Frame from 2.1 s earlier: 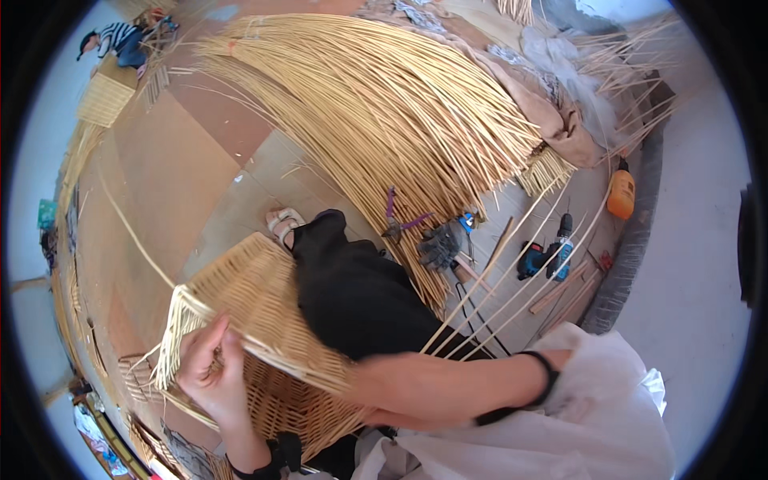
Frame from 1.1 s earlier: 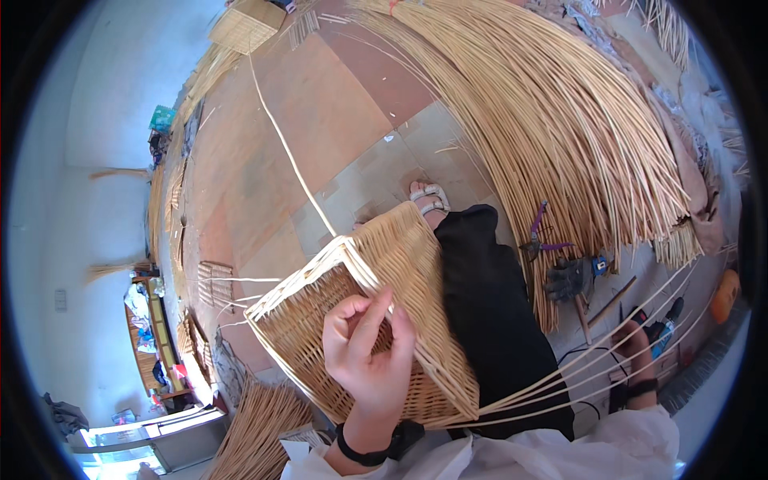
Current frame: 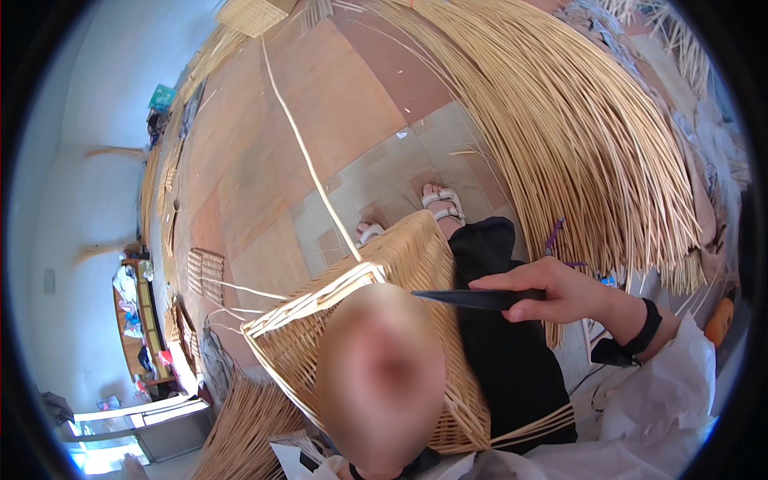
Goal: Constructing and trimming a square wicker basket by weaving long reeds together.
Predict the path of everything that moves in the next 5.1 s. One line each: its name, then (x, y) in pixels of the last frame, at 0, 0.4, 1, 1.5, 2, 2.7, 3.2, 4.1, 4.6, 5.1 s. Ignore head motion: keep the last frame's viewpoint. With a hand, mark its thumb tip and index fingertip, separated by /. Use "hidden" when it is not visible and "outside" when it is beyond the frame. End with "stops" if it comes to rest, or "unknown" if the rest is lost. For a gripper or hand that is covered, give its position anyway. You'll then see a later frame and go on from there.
square wicker basket: (366, 330) (346, 337) (337, 346) (337, 345) (336, 362) (358, 343) (361, 337) (366, 355) stops
wooden-handled metal awl: (498, 299) (496, 302) (476, 286) (470, 295) (458, 280) (443, 290) (438, 275) (529, 209) (465, 317) (479, 299)
left hand: (435, 353)/(390, 324) (430, 343)/(406, 308) (419, 346)/(404, 313) (417, 348)/(400, 312) (461, 349)/(423, 311) (398, 369)/(384, 351) (404, 348)/(371, 308) (416, 322)/(411, 283) (433, 307)/(419, 277) (430, 298)/(417, 278)
right hand: (510, 329)/(478, 287) (504, 318)/(472, 295) (486, 299)/(452, 287) (477, 309)/(452, 300) (454, 290)/(448, 274) (449, 296)/(450, 279) (442, 270)/(438, 256) (522, 211)/(518, 205) (442, 344)/(453, 312) (443, 331)/(456, 313)

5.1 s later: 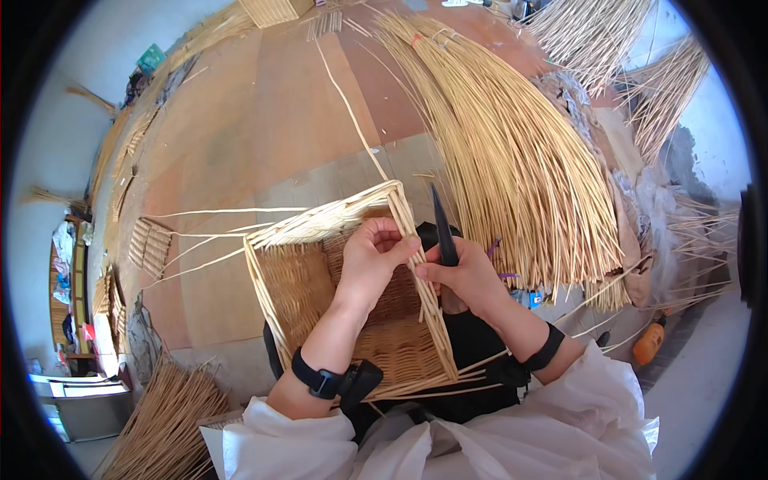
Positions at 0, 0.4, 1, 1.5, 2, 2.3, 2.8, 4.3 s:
square wicker basket: (350, 294) (347, 297) (348, 296) (351, 297) (345, 306) (345, 306) (347, 302) (338, 272)
wooden-handled metal awl: (448, 250) (482, 284) (504, 295) (509, 301) (523, 370) (542, 352) (456, 240) (429, 275)
left hand: (415, 241)/(404, 230) (435, 296)/(412, 256) (446, 272)/(416, 256) (446, 267)/(415, 259) (465, 351)/(455, 311) (495, 386)/(486, 366) (440, 273)/(420, 267) (434, 303)/(416, 287)
right hand: (419, 272)/(428, 262) (479, 270)/(474, 249) (521, 284)/(489, 270) (522, 297)/(502, 277) (528, 353)/(495, 335) (516, 365)/(502, 351) (489, 260)/(495, 253) (473, 342)/(442, 320)

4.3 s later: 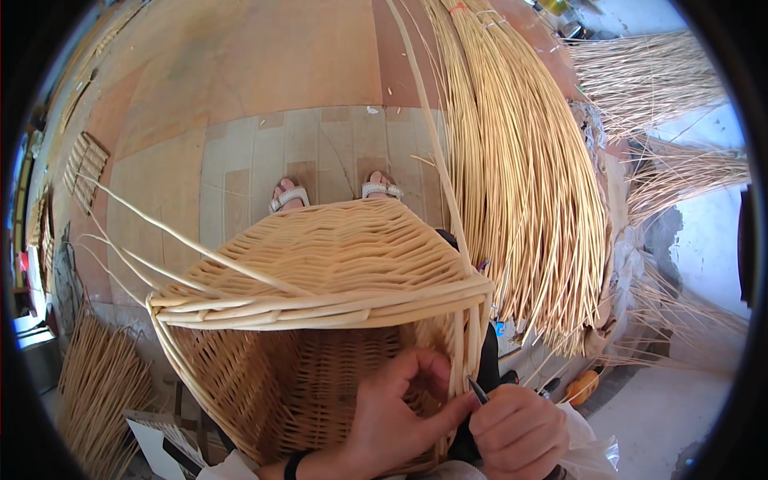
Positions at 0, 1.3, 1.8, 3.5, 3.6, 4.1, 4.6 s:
square wicker basket: (322, 330) (322, 320) (325, 318) (338, 383) (328, 383) (362, 425) (356, 386)
wooden-handled metal awl: (484, 398) (469, 390) (469, 386) (509, 390) (502, 403) (526, 376) (561, 414)
left hand: (457, 401)/(438, 375) (460, 390)/(439, 376) (459, 392)/(436, 376) (246, 405)/(207, 380) (255, 414)/(226, 392) (270, 432)/(244, 427) (425, 395)/(460, 386)
right hand: outside/(499, 471) outside/(484, 469) outside/(486, 467) (478, 388)/(466, 368) (452, 410)/(446, 399) (500, 383)/(503, 371) (593, 393)/(552, 407)

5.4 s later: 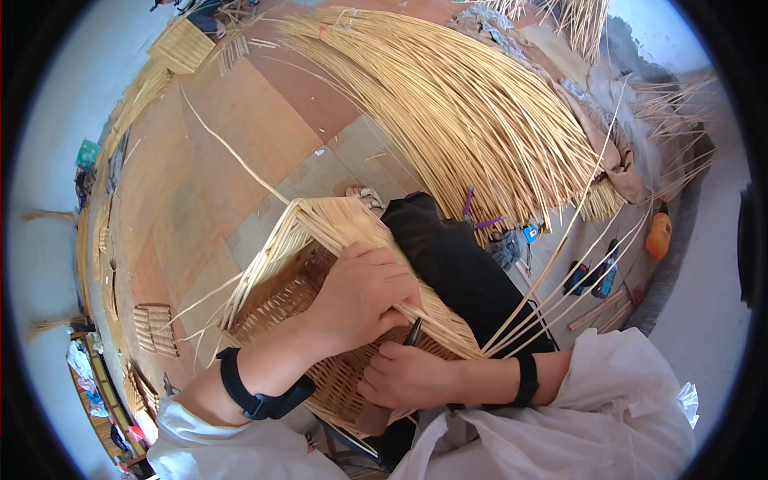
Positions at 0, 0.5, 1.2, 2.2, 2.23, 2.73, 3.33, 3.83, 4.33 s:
square wicker basket: (342, 312) (347, 319) (353, 305) (351, 296) (351, 296) (352, 301) (354, 306) (353, 312) (359, 307)
wooden-handled metal awl: (391, 378) (432, 454) (486, 294) (582, 383) (620, 417) (513, 348) (517, 168) (501, 174) (501, 174)
purple-handled pruning shears: (473, 216) (473, 216) (473, 216) (473, 216) (473, 216) (473, 216) (473, 216) (476, 211) (524, 373)
left hand: (401, 324)/(406, 306) (397, 317)/(409, 298) (340, 374)/(297, 364) (466, 278)/(441, 287) (466, 277)/(441, 287) (470, 278)/(443, 292) (324, 367)/(278, 356) (321, 376)/(281, 362) (489, 378)/(474, 347)
right hand: (382, 389)/(381, 382) (409, 430)/(402, 421) (463, 309)/(448, 297) (550, 356)/(547, 353) (547, 360)/(546, 356) (531, 348)/(535, 346) (498, 203)/(495, 201) (496, 217)/(493, 218) (572, 340)/(574, 319)

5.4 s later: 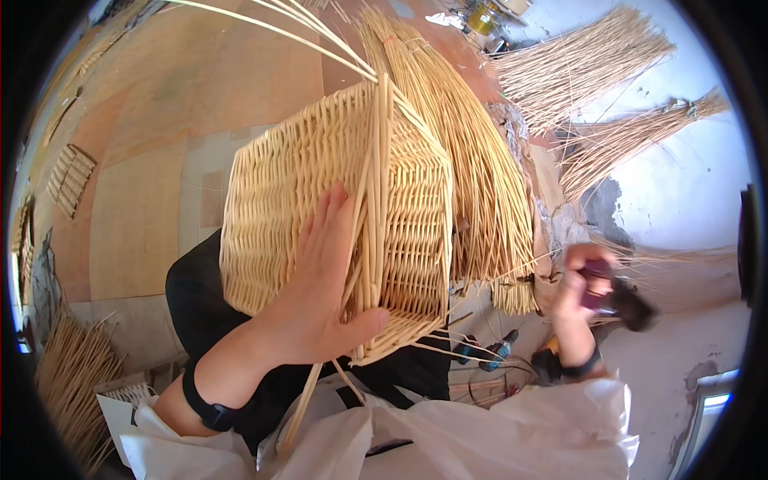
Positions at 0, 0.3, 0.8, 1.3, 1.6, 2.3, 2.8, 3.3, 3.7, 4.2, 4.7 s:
square wicker basket: (338, 222) (336, 217) (332, 218) (308, 245) (318, 238) (310, 234) (308, 236) (309, 235) (302, 226) hidden (374, 128)
purple-handled pruning shears: (610, 292) (485, 254) (464, 238) (458, 260) (454, 272) (444, 335) (409, 321) (402, 287) (346, 348) (606, 232) (533, 168)
left hand: (376, 315)/(344, 201) (372, 302)/(342, 191) (375, 300)/(346, 191) (244, 312)/(232, 262) (270, 208)/(247, 158) (374, 310)/(369, 306) (377, 305)/(371, 302) (383, 181)/(359, 190) (365, 198)/(364, 189) unknown
right hand: (534, 273)/(555, 250) (516, 260)/(502, 225) (495, 226)/(485, 209) (443, 291)/(459, 282) (441, 300)/(443, 298) (446, 363)/(453, 340) (422, 351)/(447, 323) (400, 327)/(414, 294) (356, 348)/(370, 322) (649, 150)/(673, 161) (495, 200)/(508, 177)

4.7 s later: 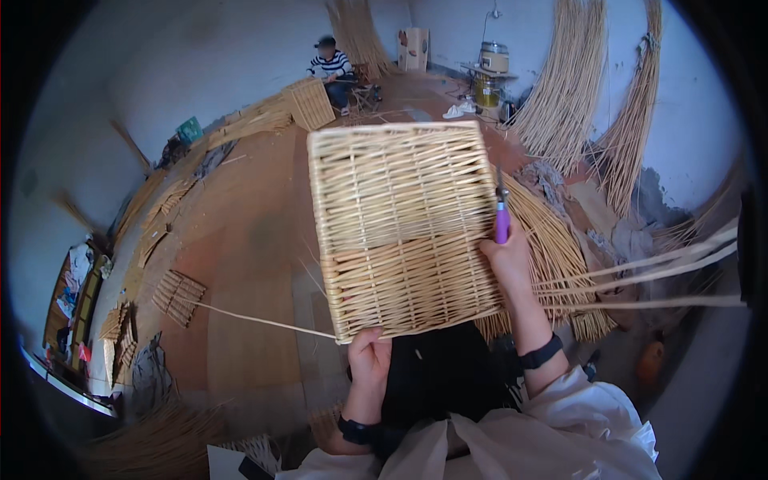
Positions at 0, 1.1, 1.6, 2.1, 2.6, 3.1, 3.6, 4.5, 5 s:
square wicker basket: (406, 228) (402, 282) (402, 282) (404, 279) (405, 274) (403, 281) (401, 282) stops
purple-handled pruning shears: (500, 210) (474, 339) (479, 322) (506, 329) (505, 327) (481, 328) (454, 324) (448, 325) (442, 329)
long reed offcut: hidden hidden hidden hidden (531, 209) (416, 267) (430, 267) (367, 238) (347, 256)
left hand: (380, 332)/(362, 293) (408, 332)/(420, 332) (450, 351)/(432, 325) (437, 333)/(435, 314) (489, 284)/(495, 282) (404, 341)/(406, 342) (411, 350)/(410, 331) (402, 343)/(403, 343) (382, 348)/(384, 348)
right hand: (486, 240)/(492, 223) (488, 355)/(491, 330) (494, 338)/(495, 303) (517, 338)/(525, 323) (518, 334)/(526, 319) (495, 336)/(501, 317) (481, 330)/(478, 305) (476, 325)/(469, 304) (469, 332)/(467, 313)

